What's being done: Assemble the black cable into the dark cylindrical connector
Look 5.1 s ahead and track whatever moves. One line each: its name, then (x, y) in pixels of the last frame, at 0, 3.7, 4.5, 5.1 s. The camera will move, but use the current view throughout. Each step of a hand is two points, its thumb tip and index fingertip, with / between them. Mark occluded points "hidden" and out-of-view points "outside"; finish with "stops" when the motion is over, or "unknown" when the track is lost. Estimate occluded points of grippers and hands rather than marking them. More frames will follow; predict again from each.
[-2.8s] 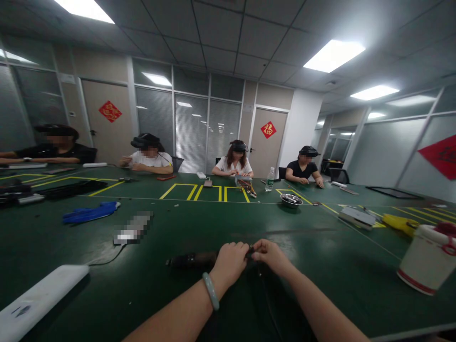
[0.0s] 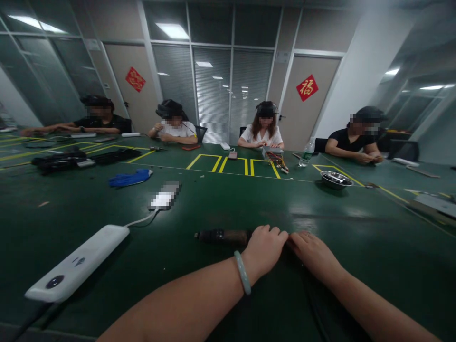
dark cylindrical connector tool: (241, 237) (301, 231) (251, 242) (236, 239)
black cable: (309, 296) hidden (324, 279) (304, 323)
left hand: (282, 242)/(283, 242) (299, 256)/(299, 223) (297, 259)/(302, 239) (283, 248)/(283, 241)
right hand: (292, 242)/(290, 246) (322, 244)/(319, 236) (332, 293)/(331, 262) (282, 271)/(285, 273)

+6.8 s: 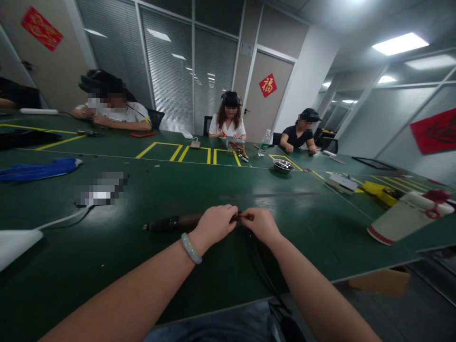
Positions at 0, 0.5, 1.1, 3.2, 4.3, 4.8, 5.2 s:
dark cylindrical connector tool: (191, 222) (191, 222) (190, 223) (312, 204) (306, 203) (268, 208) (238, 212)
left hand: (236, 221)/(235, 218) (236, 219)/(235, 218) (235, 218)/(234, 219) (235, 226)/(233, 209) (234, 226)/(233, 208) (234, 226)/(233, 208) (235, 225)/(237, 208)
right hand: (242, 219)/(239, 218) (244, 220)/(243, 220) (243, 219)/(240, 219) (291, 207)/(300, 196) unknown

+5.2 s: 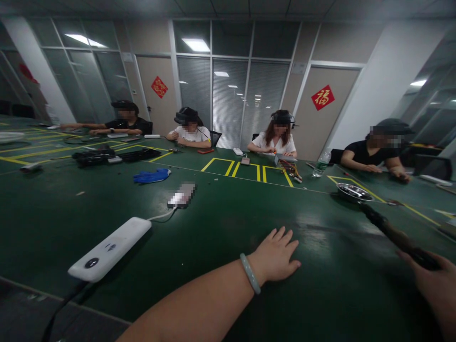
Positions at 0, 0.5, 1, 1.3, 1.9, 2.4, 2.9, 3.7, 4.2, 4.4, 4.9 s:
dark cylindrical connector tool: (313, 251) (268, 244) (258, 245) (255, 246) (258, 248) (255, 246) (263, 233) (267, 242) stops
black cable: hidden (362, 300) (362, 300) outside outside outside outside outside outside stops
left hand: (305, 265)/(302, 242) (319, 268)/(329, 254) (307, 252)/(305, 237) (304, 267)/(304, 255) (307, 271)/(308, 253) (299, 246)/(293, 234) (295, 253)/(300, 242) (311, 276)/(311, 269) (312, 269)/(309, 265) stops

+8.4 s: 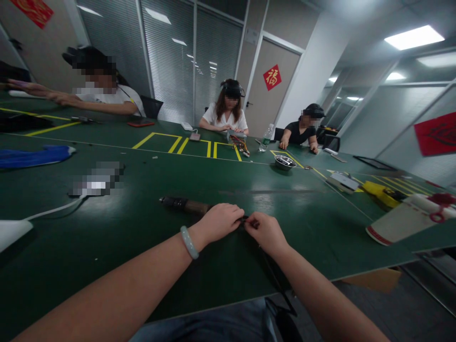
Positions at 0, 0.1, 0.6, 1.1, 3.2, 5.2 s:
dark cylindrical connector tool: (201, 208) (201, 208) (201, 209) (201, 210) (310, 200) (269, 170)
black cable: (273, 270) (273, 269) (273, 269) (276, 275) (334, 212) hidden
left hand: (240, 222)/(239, 221) (240, 222)/(240, 221) (241, 221)/(240, 221) (241, 222)/(239, 222) (237, 225)/(236, 206) (229, 220)/(231, 201)
right hand: (249, 225)/(248, 226) (249, 225)/(248, 226) (248, 222)/(248, 223) (249, 223)/(249, 226) (296, 198)/(303, 193) unknown

